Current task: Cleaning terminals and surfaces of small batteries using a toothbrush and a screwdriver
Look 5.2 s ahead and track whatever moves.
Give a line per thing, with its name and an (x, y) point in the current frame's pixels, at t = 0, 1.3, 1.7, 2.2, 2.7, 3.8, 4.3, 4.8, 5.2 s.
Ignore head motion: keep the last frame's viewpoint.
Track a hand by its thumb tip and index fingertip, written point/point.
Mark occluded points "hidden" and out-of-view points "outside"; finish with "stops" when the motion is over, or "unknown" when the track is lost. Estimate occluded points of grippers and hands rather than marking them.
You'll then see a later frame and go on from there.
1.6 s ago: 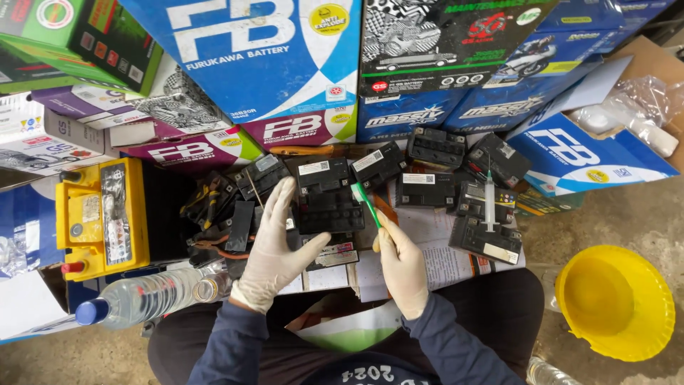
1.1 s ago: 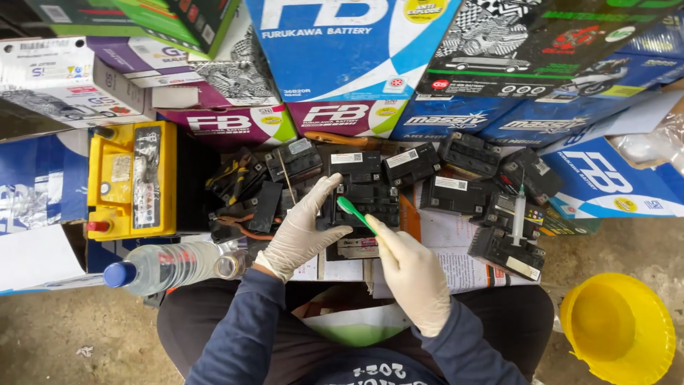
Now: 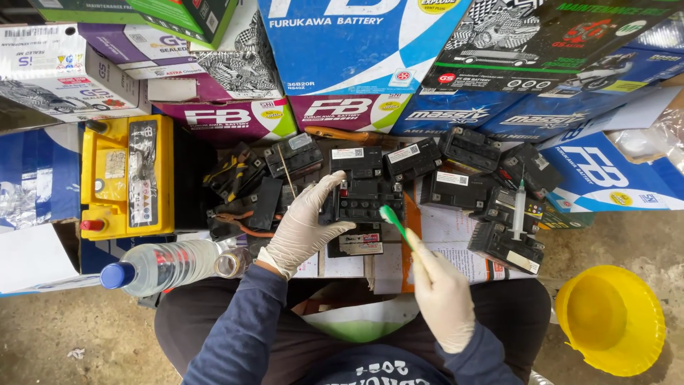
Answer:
green toothbrush: (402, 231) (370, 220) (389, 221) (423, 227) (410, 221) (361, 208) (324, 236) (334, 208) (324, 217)
left hand: (353, 227)/(344, 176) (356, 226)/(344, 172) (354, 226)/(343, 176) (353, 226)/(344, 177) (357, 226)/(346, 170) (336, 244)/(319, 215) (337, 249)/(348, 239) (312, 232)/(324, 212) (323, 241)/(321, 220)
right hand: (417, 260)/(412, 233) (392, 238)/(371, 217) (412, 241)/(392, 214) (453, 251)/(431, 221) (437, 237)/(417, 222) (385, 228)/(368, 201) (339, 286)/(337, 250) (369, 228)/(373, 173) (374, 229)/(378, 168)

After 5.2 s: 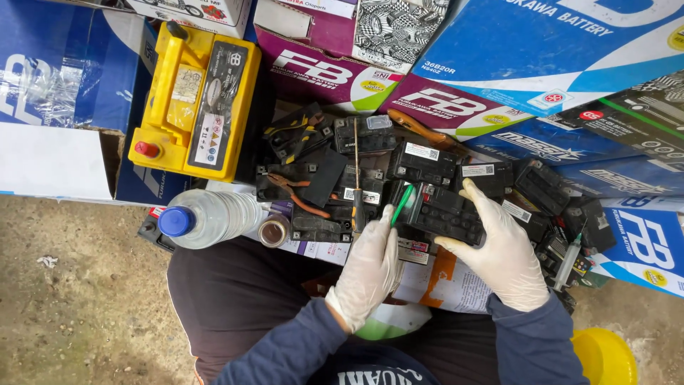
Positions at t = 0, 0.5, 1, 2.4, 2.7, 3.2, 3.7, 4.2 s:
green toothbrush: (395, 216) (399, 206) (397, 199) (375, 168) (374, 167) (380, 164) (379, 156) (440, 205)
left hand: (387, 241)/(391, 217) (388, 225)/(392, 192) (374, 207)/(409, 180) (373, 177)/(401, 175) (380, 177)/(391, 175) (385, 178)/(399, 179) (390, 160)/(402, 172) (437, 228)/(451, 210)
right hand: (440, 243)/(467, 182) (439, 242)/(468, 181) (440, 242)/(472, 179) (440, 242)/(473, 180) (438, 243)/(473, 182) (440, 243)/(474, 182) (438, 245)/(477, 183) (453, 277)/(519, 243)

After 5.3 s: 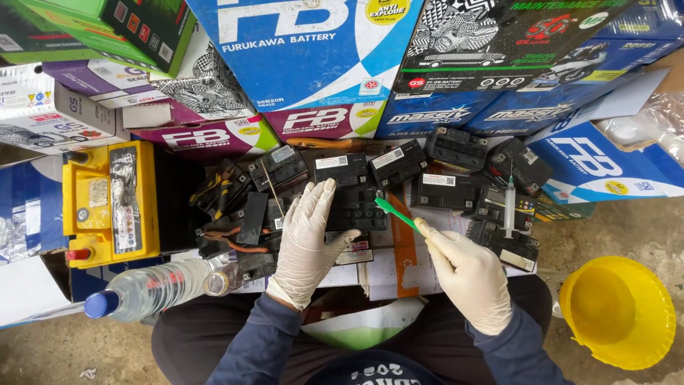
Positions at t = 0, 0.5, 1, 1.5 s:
green toothbrush: (409, 222) (425, 207) (418, 193) (428, 182)
right hand: (431, 243)/(422, 219) (439, 230)/(432, 209) (428, 215)/(424, 193) (436, 202)/(436, 182)

